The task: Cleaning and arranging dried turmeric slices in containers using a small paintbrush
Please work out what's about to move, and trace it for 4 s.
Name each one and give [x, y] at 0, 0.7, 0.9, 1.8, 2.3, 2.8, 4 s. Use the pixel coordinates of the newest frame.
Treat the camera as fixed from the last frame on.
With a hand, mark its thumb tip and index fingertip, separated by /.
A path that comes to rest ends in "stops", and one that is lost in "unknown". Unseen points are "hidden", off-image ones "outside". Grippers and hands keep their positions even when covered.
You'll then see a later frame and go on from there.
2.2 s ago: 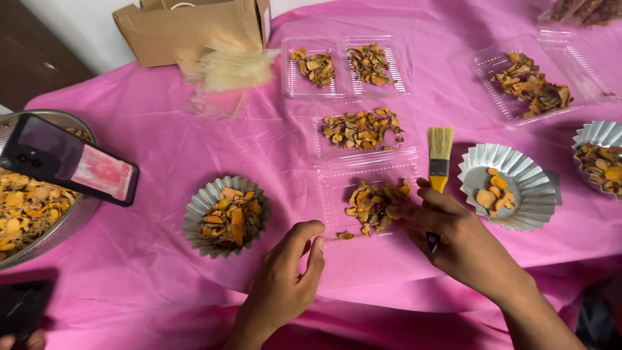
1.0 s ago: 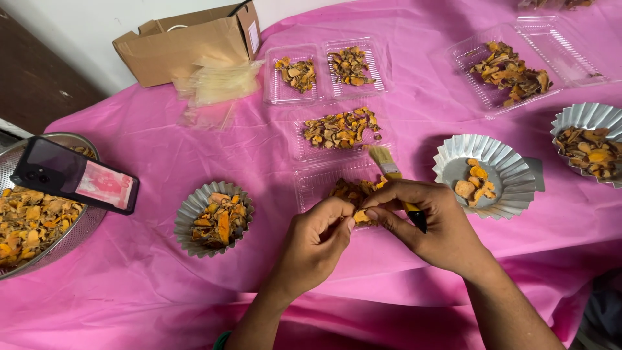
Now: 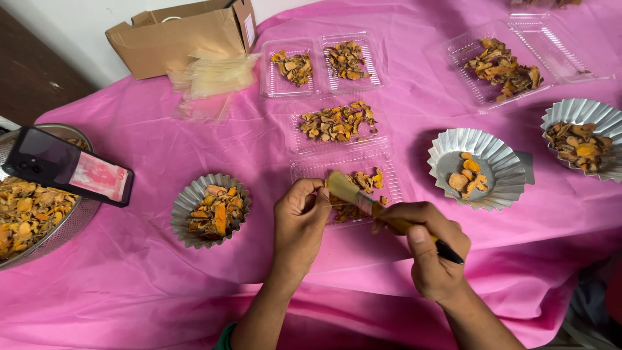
small paintbrush with yellow handle: [386, 214] [375, 236] [390, 217] [386, 235] [367, 227] [382, 240] [362, 206]
small dried turmeric slice: [335, 194] [328, 190] [329, 191] [332, 192] [329, 190] [329, 195] [339, 211]
left hand: [326, 192]/[334, 192] [321, 199]/[327, 198] [322, 201]/[328, 199] [327, 202]/[329, 204] [326, 202]/[328, 202] [326, 210]/[324, 207] [328, 215]/[334, 215]
right hand: [419, 229]/[391, 219] [393, 247]/[385, 260] [412, 242]/[392, 239] [406, 249]/[393, 258] [389, 247]/[373, 250] [423, 272]/[387, 250] [342, 213]/[339, 204]

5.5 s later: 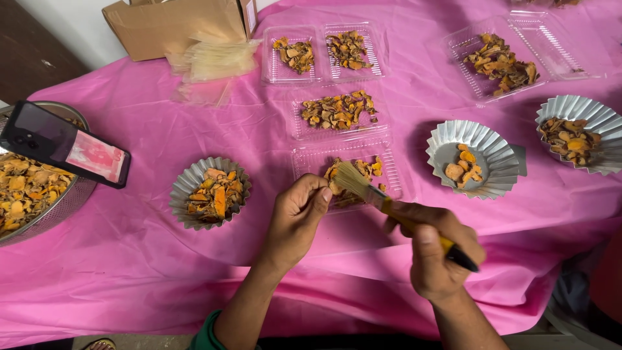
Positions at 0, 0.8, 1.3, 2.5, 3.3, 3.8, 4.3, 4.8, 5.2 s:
small paintbrush with yellow handle: [395, 209] [401, 228] [389, 234] [523, 148] [370, 126] [397, 117] [376, 134] [412, 162] [383, 184]
large round dried turmeric slice: hidden hidden hidden hidden hidden hidden [346, 176] [327, 178] [329, 172]
left hand: [328, 190]/[328, 201] [333, 197]/[333, 201] [334, 192]/[341, 195] [287, 199]/[288, 183] [272, 209]/[273, 194] [304, 184]/[304, 168] [331, 195]/[335, 194] [315, 185]/[308, 196] [316, 177]/[311, 194]
right hand: [419, 228]/[400, 226] [430, 226]/[409, 231] [420, 252]/[393, 238] [479, 160]/[479, 151] [353, 174]/[327, 155] [378, 175]/[356, 158] [368, 181]/[358, 185] [426, 172]/[390, 146] [387, 211]/[387, 188]

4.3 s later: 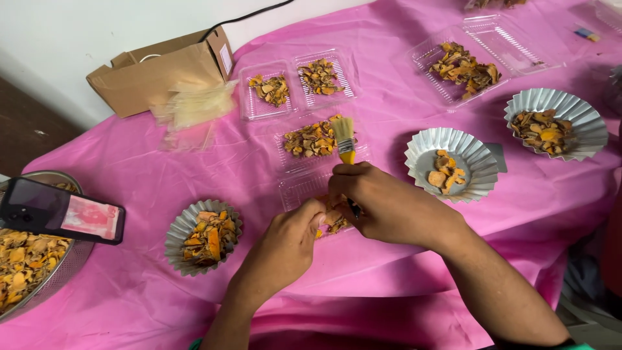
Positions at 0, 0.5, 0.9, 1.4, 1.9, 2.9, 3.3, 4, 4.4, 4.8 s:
small paintbrush with yellow handle: [348, 160] [378, 188] [360, 208] [361, 229] [359, 241] [358, 243] [358, 238] [358, 224] [353, 231] [342, 251]
large round dried turmeric slice: [328, 203] [311, 207] [312, 201] [311, 197] [309, 205] [308, 208] [308, 210] [310, 210] [308, 208] [306, 206]
left hand: [317, 223]/[321, 222] [300, 216]/[295, 228] [300, 208]/[298, 225] [301, 210]/[302, 226] [298, 214]/[299, 229] [303, 214]/[300, 226] [300, 215]/[302, 226] [299, 216]/[302, 229] stops
right hand: [348, 206]/[339, 211] [389, 197]/[358, 174] [368, 234]/[365, 212] [377, 254]/[364, 247] [381, 262]/[366, 255] [368, 261]/[380, 268] [366, 256]/[367, 258] [371, 246]/[367, 240] [365, 252]/[359, 244] [355, 257]/[354, 261]

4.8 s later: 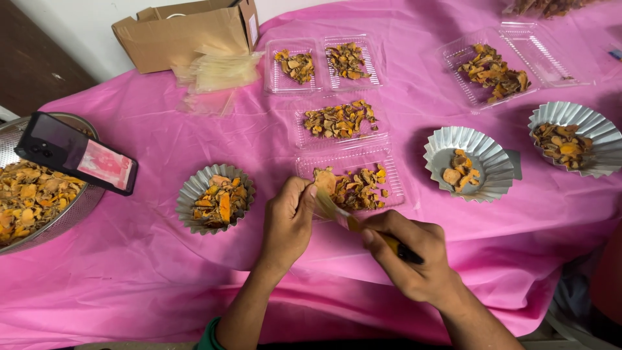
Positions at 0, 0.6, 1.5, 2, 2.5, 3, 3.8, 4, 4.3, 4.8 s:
small paintbrush with yellow handle: [360, 227] [377, 224] [368, 174] [404, 191] [396, 222] [369, 219] [370, 210] [391, 216] [369, 232] [379, 237]
large round dried turmeric slice: [325, 181] [323, 184] [345, 186] [328, 191] [331, 189] [328, 185] [330, 183] [327, 184] stops
left hand: [313, 188]/[314, 201] [312, 190]/[313, 200] [315, 192]/[326, 199] [317, 196]/[316, 211] [321, 196]/[318, 213] [320, 193]/[319, 209] [322, 190]/[322, 204] [318, 190]/[317, 203] stops
right hand: [372, 233]/[370, 238] [387, 224]/[380, 225] [353, 199]/[358, 201] [413, 212]/[406, 205] [406, 253]/[400, 242] [384, 240]/[387, 245] [384, 229]/[374, 216] [408, 229]/[396, 220] [385, 255]/[373, 244] [392, 263]/[375, 253]

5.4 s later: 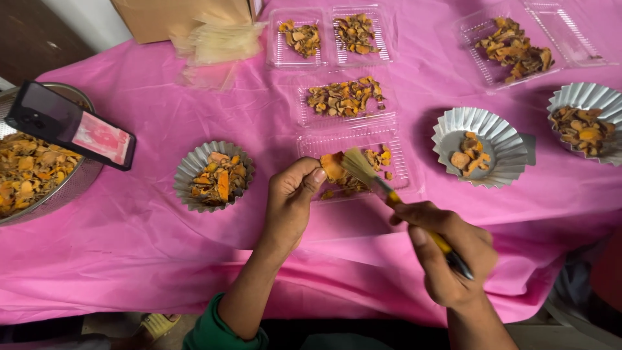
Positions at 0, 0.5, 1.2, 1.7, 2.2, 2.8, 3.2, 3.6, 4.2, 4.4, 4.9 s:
small paintbrush with yellow handle: [398, 205] [371, 230] [364, 228] [369, 214] [384, 155] [383, 152] [552, 118] [406, 144] [390, 139] [387, 143] [387, 152]
large round dried turmeric slice: [333, 166] [332, 162] [327, 162] [325, 163] [327, 171] [344, 169] [490, 138] [487, 150] stops
left hand: [321, 170]/[317, 190] [321, 166]/[323, 186] [317, 169]/[325, 180] [316, 169]/[321, 181] [315, 174]/[322, 185] [334, 172]/[342, 184] [296, 172]/[302, 167] [290, 170]/[298, 169] [299, 176]/[306, 169] [337, 177]/[339, 165] [349, 169]/[352, 173]
right hand: [415, 232]/[404, 223] [390, 248]/[376, 243] [383, 247]/[369, 238] [385, 235]/[376, 225] [355, 188]/[356, 168] [362, 188]/[367, 186] [510, 143]/[515, 139] [402, 168]/[392, 159] [379, 178]/[374, 168] [371, 179]/[371, 172] [369, 183]/[367, 176]

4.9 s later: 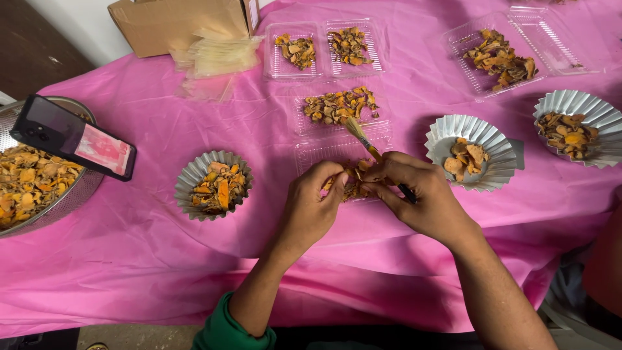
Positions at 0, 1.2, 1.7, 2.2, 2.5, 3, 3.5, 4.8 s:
small paintbrush with yellow handle: [379, 157] [372, 157] [369, 157] [405, 201] [400, 205] [401, 203] [392, 205] [387, 205]
thin dried turmeric slice: hidden [357, 176] [360, 181] [339, 167] stops
left hand: [344, 175]/[347, 178] [347, 170]/[353, 181] [354, 182]/[352, 193] [336, 175]/[325, 195] [336, 175]/[327, 195] [335, 178]/[336, 196] [333, 174]/[335, 191] [329, 168]/[337, 183]
right hand: [363, 188]/[361, 181] [370, 187]/[370, 195] [367, 189]/[366, 197] [450, 226]/[419, 211] [437, 228]/[410, 214] [429, 228]/[405, 224] [437, 213]/[404, 211] [421, 212]/[392, 209]

